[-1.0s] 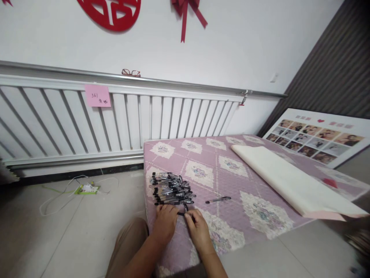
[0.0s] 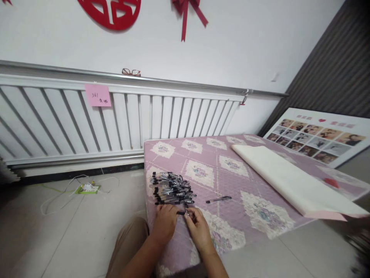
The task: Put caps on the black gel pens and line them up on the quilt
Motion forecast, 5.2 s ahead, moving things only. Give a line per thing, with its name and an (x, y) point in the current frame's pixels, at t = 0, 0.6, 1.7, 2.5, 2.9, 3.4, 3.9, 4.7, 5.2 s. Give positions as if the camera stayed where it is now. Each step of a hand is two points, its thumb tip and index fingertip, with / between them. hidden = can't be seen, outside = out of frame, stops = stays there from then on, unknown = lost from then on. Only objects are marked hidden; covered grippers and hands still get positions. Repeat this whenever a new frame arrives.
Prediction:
black gel pen: (175, 212) (175, 213) (175, 212) (174, 213) (174, 211) (174, 210) (175, 211) (181, 216) (188, 215)
clear and black pen cap: (186, 207) (186, 207) (186, 207) (186, 207) (186, 207) (188, 210) (199, 212) (193, 217) (199, 215)
right hand: (187, 214)/(186, 212) (186, 214)/(185, 217) (186, 214)/(185, 218) (186, 214)/(185, 216) (193, 210)/(193, 208) (189, 212)/(189, 204) (195, 211)/(197, 208) (189, 217)/(188, 214) (195, 213)/(195, 210)

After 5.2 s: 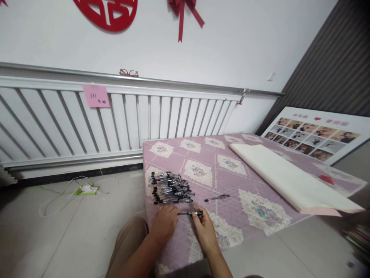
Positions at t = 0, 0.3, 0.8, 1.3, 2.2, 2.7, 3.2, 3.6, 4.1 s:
black gel pen: (186, 213) (185, 214) (189, 214) (217, 205) (220, 202) stops
clear and black pen cap: (197, 213) (195, 214) (198, 213) (230, 205) (232, 200) (228, 200) stops
clear and black pen cap: hidden hidden hidden hidden hidden hidden hidden (189, 209) (183, 207)
left hand: (178, 215)/(180, 214) (177, 214)/(180, 215) (178, 218)/(182, 212) (177, 216)/(180, 212) (177, 213)/(180, 210) (175, 213)/(179, 205) (174, 212)/(178, 204) (173, 211)/(176, 205) (171, 210)/(175, 204)
right hand: (193, 212)/(193, 208) (191, 213)/(191, 210) (194, 212)/(194, 206) (226, 203)/(230, 199) (230, 199)/(231, 198) (197, 205)/(195, 201) (189, 208)/(187, 202) (185, 212)/(186, 213) (186, 204)/(184, 203)

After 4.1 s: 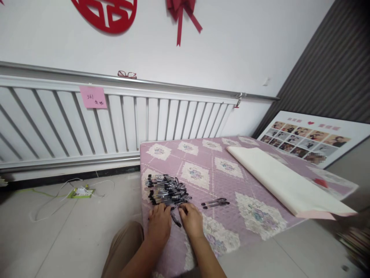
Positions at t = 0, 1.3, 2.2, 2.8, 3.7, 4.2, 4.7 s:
black gel pen: (168, 211) (169, 214) (172, 216) stops
left hand: (168, 214)/(171, 208) (170, 215)/(174, 213) (171, 216)/(176, 215) stops
right hand: (182, 208)/(180, 207) (185, 214)/(185, 214) (184, 218)/(184, 217) (183, 219)/(183, 220) stops

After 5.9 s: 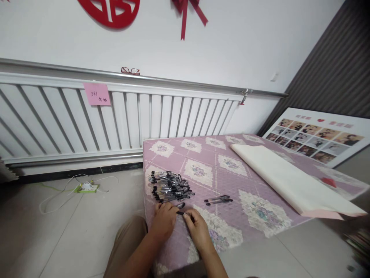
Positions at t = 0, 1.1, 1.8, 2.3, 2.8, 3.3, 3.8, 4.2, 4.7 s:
left hand: (175, 213)/(180, 211) (175, 213)/(180, 211) (175, 213)/(180, 211) (175, 213)/(179, 211) (175, 213)/(178, 212) (176, 208)/(176, 207) (177, 180)/(178, 194) (179, 200)/(179, 206) (174, 218)/(178, 211)
right hand: (185, 214)/(184, 217) (185, 214)/(183, 217) (185, 214)/(183, 211) (185, 213)/(184, 212) (186, 213)/(185, 212) (196, 203)/(195, 215) (211, 183)/(205, 198) (199, 200)/(196, 211) (191, 213)/(188, 211)

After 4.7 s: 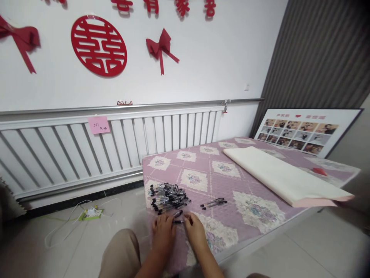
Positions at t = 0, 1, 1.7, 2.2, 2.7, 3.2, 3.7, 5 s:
black gel pen: (174, 222) (174, 222) (171, 220) (169, 218) (169, 219) (175, 220) (183, 217) (203, 213)
clear and black pen cap: (179, 214) (179, 214) (179, 214) (178, 216) (189, 212) (186, 217) (191, 215) (215, 210)
right hand: (186, 217)/(184, 216) (181, 220)/(180, 222) (183, 213)/(182, 212) (179, 218)/(175, 212) (189, 211)/(188, 211) (183, 215)/(182, 217) (188, 213)/(188, 212) (215, 209)/(216, 207)

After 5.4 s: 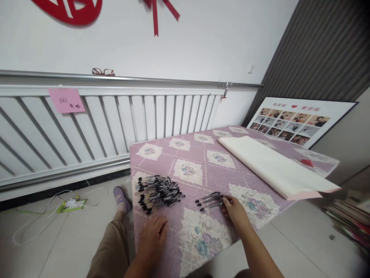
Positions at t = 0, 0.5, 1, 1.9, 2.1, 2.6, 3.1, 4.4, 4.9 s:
black gel pen: hidden hidden hidden (158, 208) (158, 208) (161, 213) (160, 212) (158, 214) (160, 216)
left hand: (165, 226)/(169, 222) (165, 225)/(169, 222) (163, 219)/(168, 211) (161, 218)/(164, 208) (161, 218)/(164, 207) (159, 216)/(163, 213) (157, 216)/(162, 208) (157, 218)/(164, 210) (158, 219)/(166, 213)
right hand: (223, 198)/(222, 196) (222, 196)/(223, 196) (224, 201)/(223, 201) (175, 209)/(174, 204) (174, 209)/(174, 209) (171, 213)/(171, 205) (172, 215)/(167, 211) (178, 210)/(175, 210) (176, 215)/(173, 213)

